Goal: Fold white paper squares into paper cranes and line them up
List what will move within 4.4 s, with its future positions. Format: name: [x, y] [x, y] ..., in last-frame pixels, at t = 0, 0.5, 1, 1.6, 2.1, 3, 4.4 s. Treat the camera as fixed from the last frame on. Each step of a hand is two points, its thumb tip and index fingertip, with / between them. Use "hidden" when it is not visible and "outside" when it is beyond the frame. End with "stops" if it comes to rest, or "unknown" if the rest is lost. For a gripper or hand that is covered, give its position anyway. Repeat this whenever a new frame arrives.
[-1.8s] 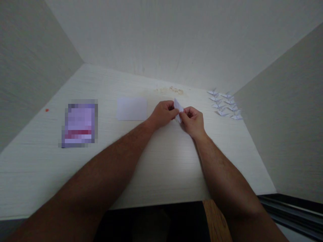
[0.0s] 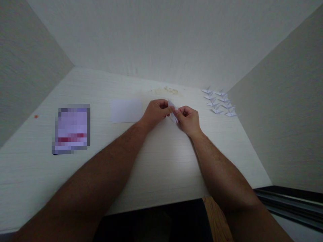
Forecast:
partly folded white paper crane: [173, 112] [170, 107] [168, 106] [168, 104] [170, 104] [171, 108] [168, 109]
left hand: [175, 108]/[170, 112] [171, 107]/[166, 112] [167, 103]/[163, 108] [168, 102]/[164, 108] [172, 106]/[171, 105] [173, 111]/[169, 114] [172, 109]/[170, 113]

